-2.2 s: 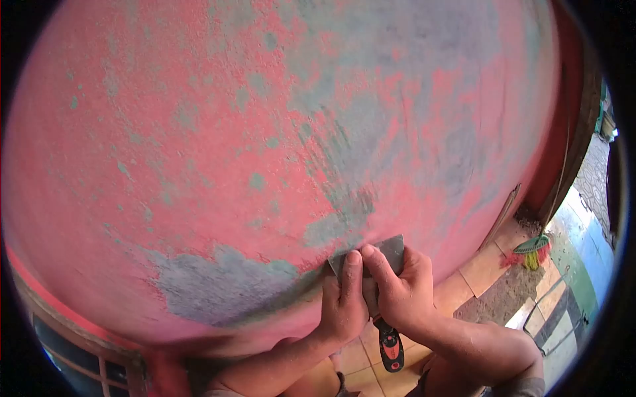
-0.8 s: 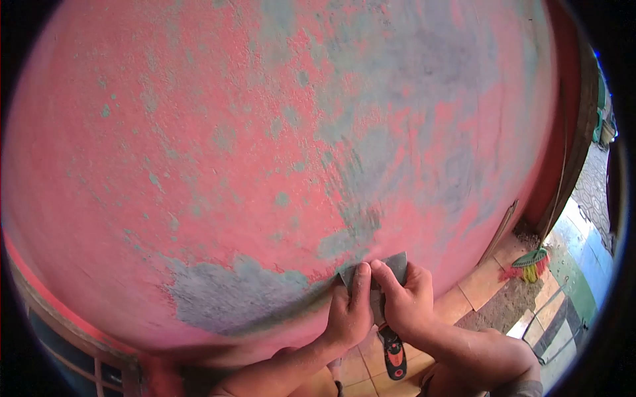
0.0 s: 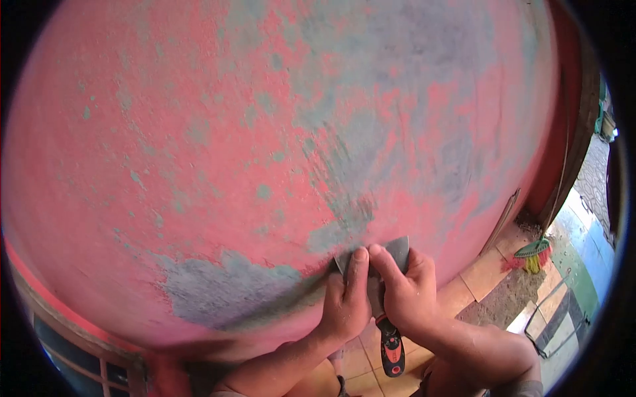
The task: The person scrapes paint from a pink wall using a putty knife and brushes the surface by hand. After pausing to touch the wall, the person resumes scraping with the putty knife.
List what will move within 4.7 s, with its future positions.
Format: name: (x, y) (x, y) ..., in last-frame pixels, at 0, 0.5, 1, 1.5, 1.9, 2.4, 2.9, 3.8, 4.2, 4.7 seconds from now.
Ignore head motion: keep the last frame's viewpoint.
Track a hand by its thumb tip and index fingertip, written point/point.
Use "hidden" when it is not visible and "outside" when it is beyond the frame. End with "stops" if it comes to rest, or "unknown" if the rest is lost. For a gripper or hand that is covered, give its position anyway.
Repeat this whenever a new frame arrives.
left hand: (364, 266)/(368, 254) (357, 252)/(376, 265) (360, 255)/(373, 259) (361, 257)/(373, 255) (361, 258)/(379, 267) (361, 251)/(379, 260) (361, 251)/(384, 260) (365, 250)/(385, 258) (367, 246)/(387, 263) (363, 244)/(384, 259)
right hand: (376, 249)/(372, 266) (375, 245)/(372, 264) (375, 246)/(373, 267) (375, 245)/(373, 266) (373, 250)/(372, 270) (379, 246)/(374, 264) (375, 244)/(375, 265) (380, 241)/(377, 262) stops

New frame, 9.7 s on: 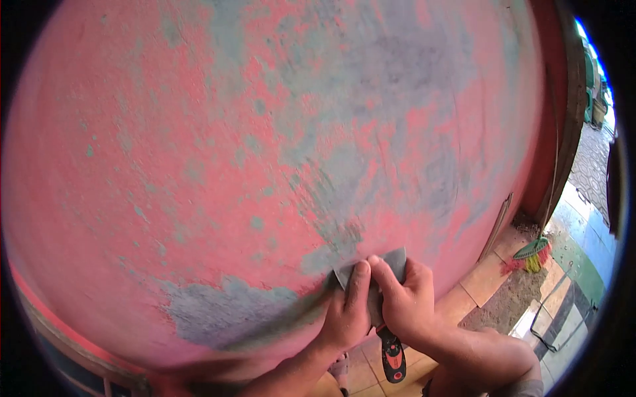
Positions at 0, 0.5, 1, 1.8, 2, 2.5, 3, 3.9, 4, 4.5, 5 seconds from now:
putty knife with black and orange handle: (377, 306) (401, 291) (454, 272) (464, 272) (463, 270) (448, 267) (435, 272) (429, 279) (431, 281) (430, 286) (388, 331)
left hand: (358, 260)/(378, 270) (369, 304)/(362, 329) (378, 308)/(372, 272) (289, 306)/(249, 280) (243, 311)/(194, 289) (191, 325)/(150, 310) (183, 328)/(144, 316) unknown
right hand: (373, 252)/(373, 271) (403, 239)/(398, 253) (473, 213)/(463, 223) (485, 218)/(471, 222) (481, 219)/(469, 223) (461, 219)/(452, 224) (446, 224)/(438, 227) (439, 232)/(435, 238) (441, 234)/(436, 241) (440, 237)/(438, 247) (388, 281)/(386, 288)

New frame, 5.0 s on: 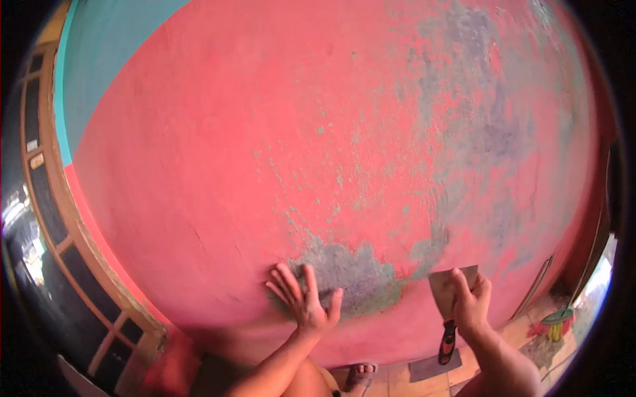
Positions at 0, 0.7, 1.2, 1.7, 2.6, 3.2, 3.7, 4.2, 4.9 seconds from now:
putty knife with black and orange handle: (447, 309) (450, 303) (429, 303) stops
left hand: (340, 292)/(305, 265) (444, 290)/(444, 299) (419, 279)/(433, 289) (418, 273)/(431, 286) (425, 276)/(436, 277) (420, 277)/(429, 285) (422, 272)/(431, 285) (424, 271)/(432, 281) (428, 268)/(436, 280)
right hand: (457, 270)/(453, 277) (458, 262)/(451, 270) (433, 271)/(429, 281) (433, 270)/(431, 281) (433, 267)/(430, 277) (430, 271)/(428, 282) (430, 267)/(429, 279) (434, 266)/(431, 278) (438, 266)/(434, 277)

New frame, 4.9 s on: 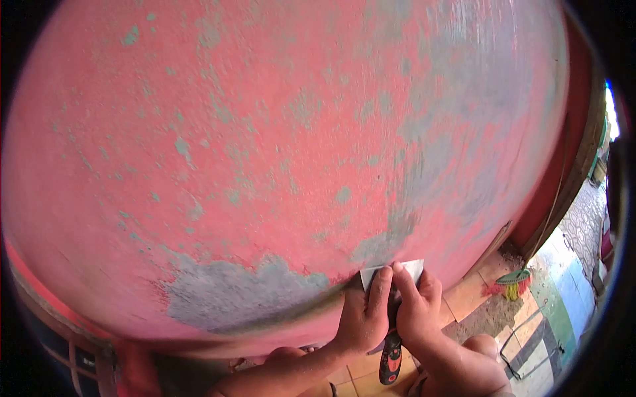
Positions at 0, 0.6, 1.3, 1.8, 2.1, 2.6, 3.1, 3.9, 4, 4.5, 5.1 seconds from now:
putty knife with black and orange handle: (393, 313) (396, 309) (373, 313) (462, 281) (451, 280) (395, 320) (392, 326) (388, 327) (389, 321) (384, 320) (389, 318)
left hand: (384, 269)/(396, 282) (388, 268)/(400, 281) (355, 299)/(369, 295) (366, 308)/(347, 266) (357, 349)/(371, 320) (380, 344)/(378, 324) (374, 315)/(384, 325) (360, 297)/(385, 291) (361, 294)/(382, 292) (360, 289)/(379, 285) (370, 279)/(390, 293)
right hand: (398, 265)/(393, 277) (403, 261)/(397, 275) (368, 320)/(371, 310) (454, 313)/(466, 285) (449, 305)/(448, 296) (395, 344)/(408, 330) (400, 322)/(386, 336) (396, 289)/(383, 298) (399, 283)/(387, 295) (387, 280)/(377, 288) (393, 277)/(384, 285)

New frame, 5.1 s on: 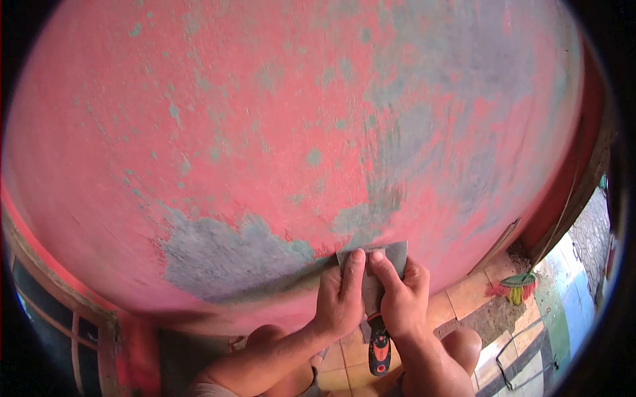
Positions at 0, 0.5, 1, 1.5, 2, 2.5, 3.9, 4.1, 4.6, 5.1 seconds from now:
putty knife with black and orange handle: (373, 299) (372, 294) (363, 306) (363, 303) (364, 296) (362, 304) (381, 294) (379, 295) (381, 288) (372, 299)
left hand: (356, 255)/(378, 273) (355, 253)/(369, 272) (349, 263)/(369, 273) (347, 258)/(362, 278) (350, 252)/(366, 272) (348, 259)/(368, 275) (366, 247)/(384, 268) (367, 245)/(385, 268) (369, 239)/(382, 264) (359, 252)/(375, 270)
right hand: (379, 256)/(371, 264) (379, 253)/(371, 259) (371, 262)/(364, 270) (369, 262)/(364, 268) (370, 255)/(364, 264) (369, 261)/(363, 267) (389, 248)/(381, 257) (389, 249)/(381, 257) (391, 246)/(383, 255) (380, 254)/(373, 265)

